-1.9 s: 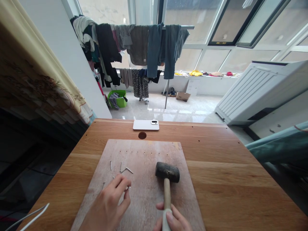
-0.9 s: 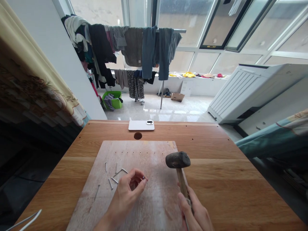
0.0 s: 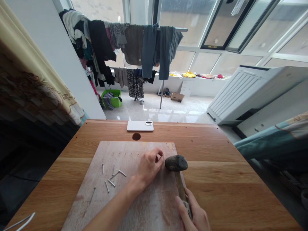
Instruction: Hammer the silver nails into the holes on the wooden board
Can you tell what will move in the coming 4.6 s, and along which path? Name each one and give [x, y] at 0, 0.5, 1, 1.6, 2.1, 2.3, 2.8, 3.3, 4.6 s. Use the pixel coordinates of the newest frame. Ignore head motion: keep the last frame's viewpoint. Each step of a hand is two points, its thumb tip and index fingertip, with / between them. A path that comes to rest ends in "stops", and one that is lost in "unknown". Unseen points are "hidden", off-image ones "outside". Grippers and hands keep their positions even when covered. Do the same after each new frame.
black rubber mallet: [176, 164] [180, 156] [178, 149] [173, 149] [177, 149] [173, 149] [175, 150] [171, 151] [174, 151]
right hand: [178, 194]/[177, 186] [178, 184]/[175, 178] [175, 175]/[172, 174] [173, 180]/[168, 175] [175, 180]/[175, 164] [175, 180]/[173, 163] [178, 181]/[175, 164] [175, 180]/[174, 164] [177, 176]/[178, 161]

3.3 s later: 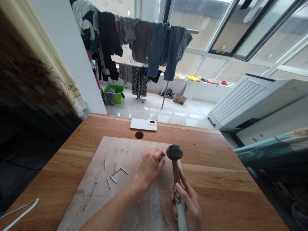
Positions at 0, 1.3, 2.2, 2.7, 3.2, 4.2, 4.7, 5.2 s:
black rubber mallet: [174, 153] [177, 153] [172, 153] [172, 153] [174, 153] [173, 146] [167, 149] [165, 151]
silver nail: [124, 171] [124, 171] [126, 174] [130, 172] [159, 152] [156, 153] stops
left hand: [163, 157]/[166, 158] [163, 157]/[163, 157] [126, 169]/[123, 171] [130, 174]/[131, 173] [159, 151]/[158, 153] [155, 153]/[158, 152] stops
right hand: [178, 182]/[176, 166] [180, 178]/[179, 163] [175, 183]/[174, 165] [175, 182]/[174, 164] [176, 182]/[176, 164] [174, 175]/[174, 159] [169, 180]/[167, 163] [167, 181]/[165, 164]

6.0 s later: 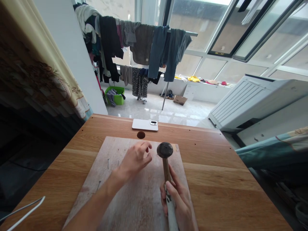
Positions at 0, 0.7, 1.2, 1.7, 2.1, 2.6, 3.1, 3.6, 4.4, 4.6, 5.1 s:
black rubber mallet: [165, 150] [165, 150] [166, 150] [166, 150] [160, 148] [157, 150] [162, 150] [164, 150] [162, 150] [162, 150] [160, 143]
silver nail: [126, 166] [135, 159] [151, 151] stops
silver nail: [118, 164] [118, 164] [118, 164] [118, 164] [118, 164] [118, 164] [118, 164] [121, 162] [124, 160] [133, 157] [144, 150]
left hand: [148, 153]/[151, 150] [128, 165]/[132, 168] [150, 151]/[151, 152] [149, 152]/[152, 154] [149, 153]/[153, 150] [148, 154]/[153, 150] [149, 155]/[153, 146] [112, 162]/[117, 165] [114, 167]/[118, 171] [128, 159]/[132, 158] [142, 150]/[143, 152]
right hand: [169, 179]/[166, 163] [168, 179]/[166, 163] [169, 179]/[168, 163] [168, 178]/[167, 163] [162, 178]/[163, 160] [159, 179]/[158, 162] [163, 179]/[163, 162] [164, 178]/[164, 162] [164, 179]/[163, 163] [164, 178]/[163, 162] [161, 167]/[161, 153]

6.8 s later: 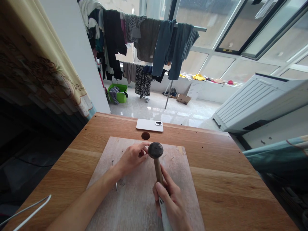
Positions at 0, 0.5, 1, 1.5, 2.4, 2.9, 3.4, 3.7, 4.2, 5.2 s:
black rubber mallet: [155, 151] [155, 150] [160, 149] [158, 149] [155, 148] [150, 148] [145, 150] [149, 148] [159, 147] [155, 141]
silver nail: [113, 163] [113, 163] [113, 166] [134, 158] [142, 152] stops
silver nail: [116, 186] [116, 186] [116, 186] [116, 186] [116, 186] [116, 186] [116, 186] [116, 186] [123, 172] [133, 151]
left hand: [146, 154]/[152, 147] [147, 155]/[151, 146] [112, 165]/[116, 164] [130, 159]/[134, 159] [140, 153]/[143, 152] [140, 152]/[143, 150] [140, 152]/[143, 148] [141, 153]/[143, 147] [114, 184]/[122, 186] [130, 152]/[133, 152]
right hand: [158, 181]/[157, 163] [158, 181]/[157, 163] [162, 178]/[162, 162] [161, 178]/[160, 161] [158, 177]/[156, 160] [153, 179]/[152, 159] [149, 181]/[149, 161] [152, 180]/[151, 160] [161, 177]/[160, 158] [154, 169]/[155, 151]

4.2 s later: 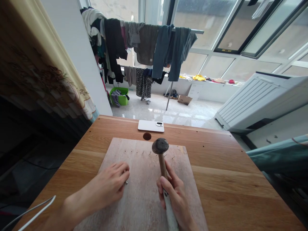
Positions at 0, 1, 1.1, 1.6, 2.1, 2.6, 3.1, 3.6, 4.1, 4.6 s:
black rubber mallet: [160, 146] [156, 140] [156, 140] [146, 144] [141, 147] [139, 149] [146, 146] [147, 146] [142, 146] [141, 147]
silver nail: [126, 170] [136, 150] [136, 151] [137, 150] [135, 150] [133, 152] [136, 153] stops
silver nail: [126, 182] [126, 182] [126, 182] [126, 182] [126, 182] [126, 182] [127, 165] [127, 151] stops
left hand: [118, 183]/[125, 184] [132, 151]/[135, 152] [133, 151]/[136, 152] [135, 151]/[138, 149] [134, 151]/[139, 145] [131, 154]/[137, 149] [113, 185]/[122, 188] [129, 149]/[132, 149] [130, 151]/[133, 150] [131, 151]/[133, 151]
right hand: [162, 174]/[161, 157] [156, 166]/[156, 150] [157, 166]/[158, 151] [147, 170]/[147, 155] [141, 175]/[143, 157] [141, 178]/[142, 159] [146, 174]/[147, 158] [146, 173]/[148, 157] [142, 174]/[144, 158] [141, 174]/[143, 157]

